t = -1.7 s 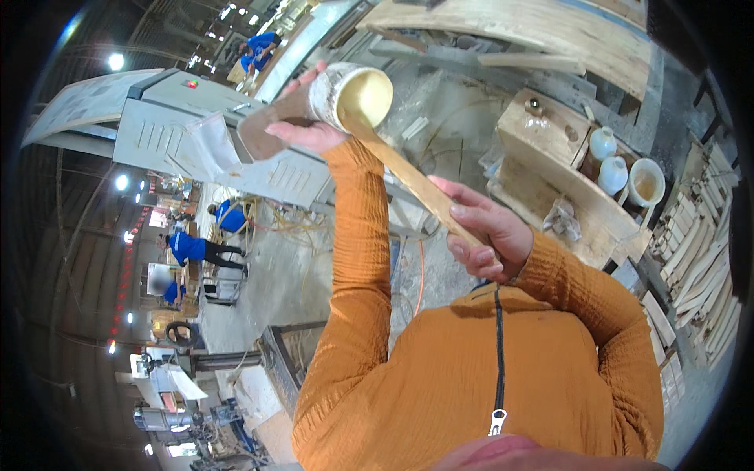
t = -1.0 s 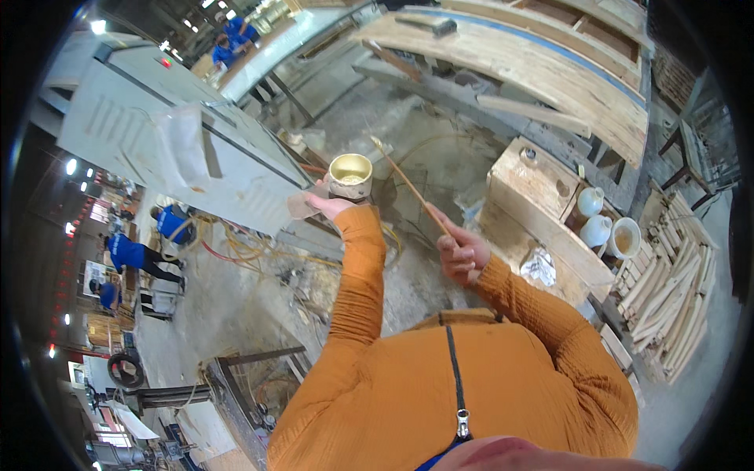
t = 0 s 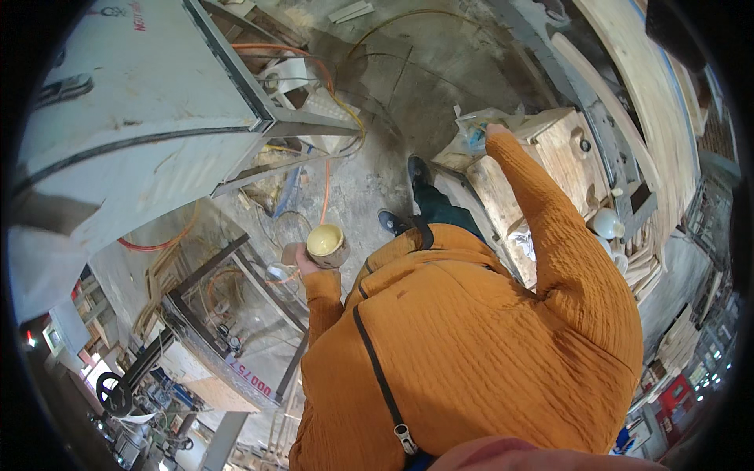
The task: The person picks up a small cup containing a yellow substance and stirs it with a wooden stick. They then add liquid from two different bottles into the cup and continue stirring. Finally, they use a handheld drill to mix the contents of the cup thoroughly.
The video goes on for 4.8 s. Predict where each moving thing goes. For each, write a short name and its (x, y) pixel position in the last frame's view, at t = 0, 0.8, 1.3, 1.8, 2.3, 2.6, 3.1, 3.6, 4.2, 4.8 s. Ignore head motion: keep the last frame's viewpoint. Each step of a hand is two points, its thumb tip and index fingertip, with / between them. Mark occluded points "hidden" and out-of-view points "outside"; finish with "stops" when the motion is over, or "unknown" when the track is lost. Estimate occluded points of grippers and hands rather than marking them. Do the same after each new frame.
cup of yellow paste with flat brown handle: (325, 246) (331, 229) (329, 208) (320, 221) (320, 239) (314, 246) (246, 254) (209, 264) (193, 274) (181, 269)
flat wooden stirring stick: (498, 155) (484, 135) (495, 115) (348, 252) (304, 302) (328, 285) (310, 278) (252, 325) (256, 348) (260, 356)
left hand: (301, 243)/(314, 233) (306, 225)/(321, 215) (298, 199)/(317, 187) (304, 191)/(327, 201) (298, 207)/(300, 202) (282, 212)/(301, 205) (189, 266)/(212, 230) (156, 293)/(165, 248) (146, 317)/(143, 265) (133, 317)/(130, 261)
right hand: (490, 142)/(491, 136) (495, 156)/(498, 151) (508, 107)/(509, 100) (398, 245)/(379, 248) (327, 297)/(326, 293) (341, 281)/(338, 271) (342, 278)/(336, 267) (302, 327)/(278, 326) (306, 350)/(285, 350) (310, 356)/(285, 356)

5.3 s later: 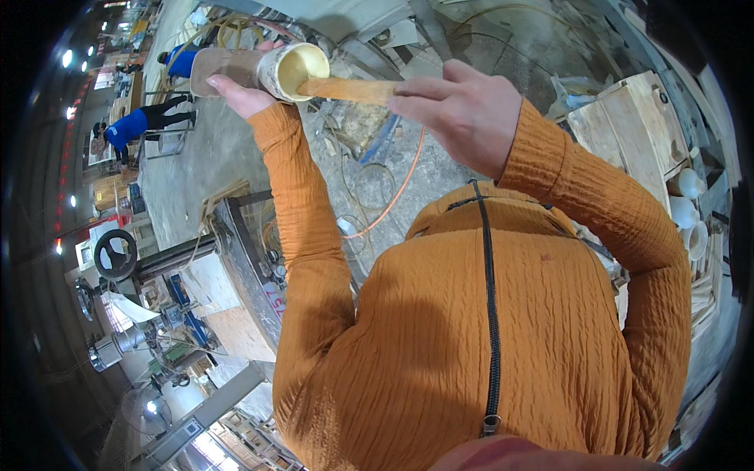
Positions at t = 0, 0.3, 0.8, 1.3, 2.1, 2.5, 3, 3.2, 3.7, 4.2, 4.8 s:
cup of yellow paste with flat brown handle: (287, 73) (286, 76) (282, 80) (309, 71) (292, 65) (263, 56) (259, 40) (316, 32) (335, 99) (369, 117) (334, 108)
flat wooden stirring stick: (372, 91) (356, 72) (379, 68) (395, 67) (390, 46) (376, 89) (365, 106) (403, 71) (383, 67) (398, 101) (407, 114)
left hand: (206, 88)/(235, 50) (207, 87)/(239, 52) (198, 90)/(238, 51) (225, 66)/(270, 34) (203, 74)/(249, 30) (165, 108)/(198, 32) (175, 117)/(185, 47) (229, 58)/(268, 14) (323, 40)/(340, 60) (359, 55)/(370, 71) (268, 77)/(310, 60)
right hand: (437, 114)/(409, 101) (422, 94)/(392, 81) (437, 70)/(415, 62) (453, 73)/(429, 62) (459, 54)/(413, 30) (445, 108)/(414, 89) (429, 125)/(374, 123) (470, 95)/(428, 91) (443, 69)/(426, 67) (422, 89)/(420, 90) (451, 103)/(441, 106)

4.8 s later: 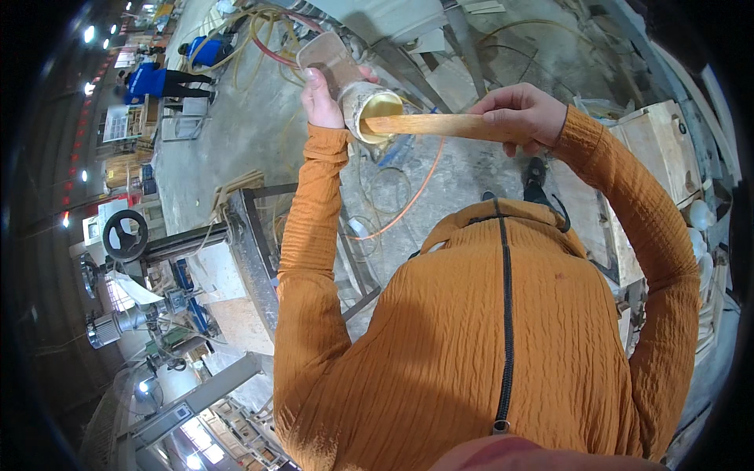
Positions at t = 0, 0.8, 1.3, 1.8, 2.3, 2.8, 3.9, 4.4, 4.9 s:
cup of yellow paste with flat brown handle: (368, 110) (329, 91) (315, 83) (314, 82) (322, 90) (360, 85) (323, 66) (302, 55) (272, 27)
flat wooden stirring stick: (441, 125) (430, 115) (412, 114) (404, 114) (398, 94) (416, 84) (432, 45) (421, 54) (397, 95)
left hand: (305, 71)/(347, 59) (250, 102)/(280, 55) (237, 118)/(259, 72) (245, 132)/(268, 73) (237, 95)/(281, 52) (270, 58)/(332, 32) (225, 73)/(272, 24) (199, 70)/(239, 18) (157, 67)/(192, 38)
right hand: (486, 119)/(474, 121) (487, 126)/(461, 111) (468, 128)/(444, 114) (455, 130)/(434, 117) (471, 97)/(443, 83) (488, 51)/(448, 49) (511, 28)/(488, 17) (490, 79)/(502, 72) (457, 135)/(461, 153)

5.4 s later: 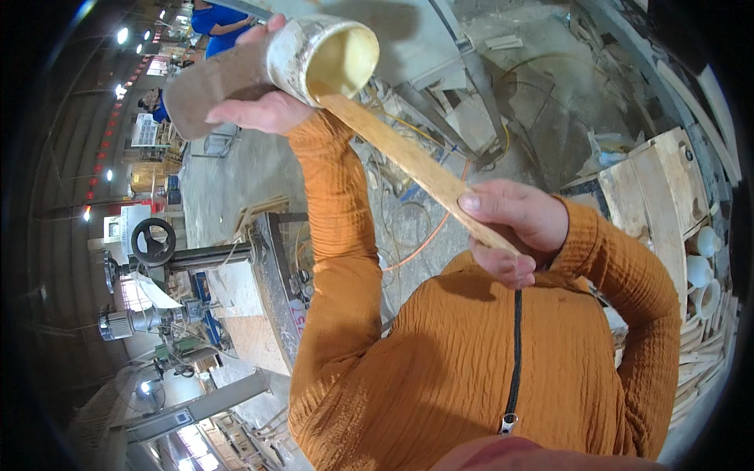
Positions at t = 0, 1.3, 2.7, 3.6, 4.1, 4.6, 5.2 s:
cup of yellow paste with flat brown handle: (316, 62) (443, 211) (497, 194) (450, 194) (433, 218) (430, 205) (409, 187)
flat wooden stirring stick: (418, 168) (624, 147) (630, 120) (502, 160) (463, 220) (464, 210) (456, 192)
left hand: (206, 126)/(242, 36) (419, 207)/(429, 201) (471, 176)/(489, 176) (434, 159)/(447, 172) (427, 183)/(432, 193) (418, 164)/(414, 165) (382, 138)/(398, 139)
right hand: (465, 197)/(464, 230) (626, 152)/(629, 152) (646, 121)/(638, 120) (537, 145)/(531, 149) (503, 210)/(479, 205) (489, 212)/(481, 201) (497, 205)/(503, 196)

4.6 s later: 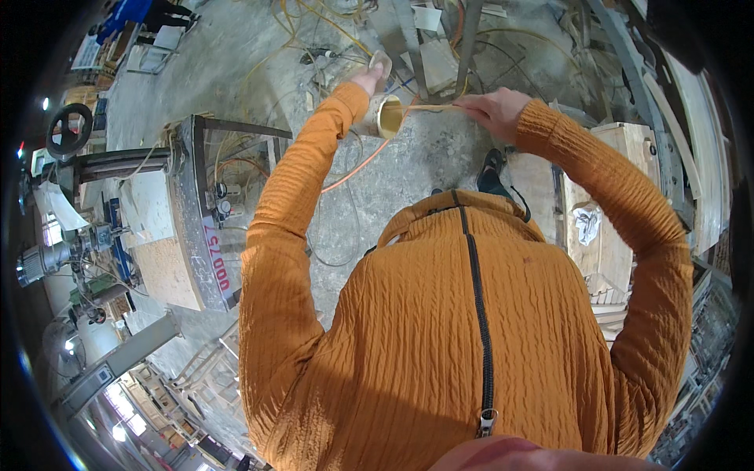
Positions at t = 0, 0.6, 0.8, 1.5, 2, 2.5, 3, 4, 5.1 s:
cup of yellow paste with flat brown handle: (381, 114) (372, 78) (369, 73) (383, 21) (392, 142) (429, 162) (460, 151) (452, 145) (467, 130)
flat wooden stirring stick: (436, 107) (431, 84) (428, 95) (453, 92) (588, 131) (571, 124) (570, 136) (594, 114) (656, 253)
left hand: (379, 66)/(370, 73) (359, 19)/(373, 27) (344, 15)/(364, 26) outside (353, 118)/(363, 119) (396, 127)/(403, 136) (427, 119)/(434, 129) (418, 114)/(426, 123) (462, 102)/(476, 116)
right hand: (466, 113)/(456, 103) (478, 105)/(484, 100) (467, 115)/(472, 116) (502, 121)/(497, 141) (598, 147)/(595, 138) (575, 131)/(576, 127) (584, 141)/(579, 140) (613, 107)/(602, 106) (645, 286)/(648, 284)

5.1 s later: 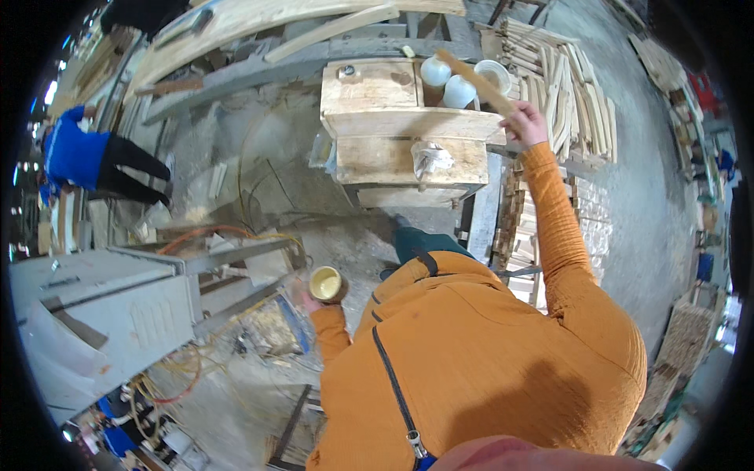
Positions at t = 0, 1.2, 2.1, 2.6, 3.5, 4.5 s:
cup of yellow paste with flat brown handle: (325, 285) (332, 211) (320, 154) (354, 105) (367, 109) (372, 112)
flat wooden stirring stick: (477, 82) (499, 72) stops
translucent white plastic bottle: (458, 93) (464, 92) (564, 31) (428, 54) (414, 51) (413, 42)
left hand: (300, 285)/(315, 271) (303, 206)/(324, 196) (295, 147)/(321, 135) (323, 99)/(327, 93) (332, 111)/(340, 104) (335, 115)/(343, 106)
right hand: (512, 114)/(510, 107) (453, 105)/(480, 89) (542, 44)/(568, 27) (476, 70)/(430, 22) (473, 46)/(404, 14) (472, 38)/(404, 0)

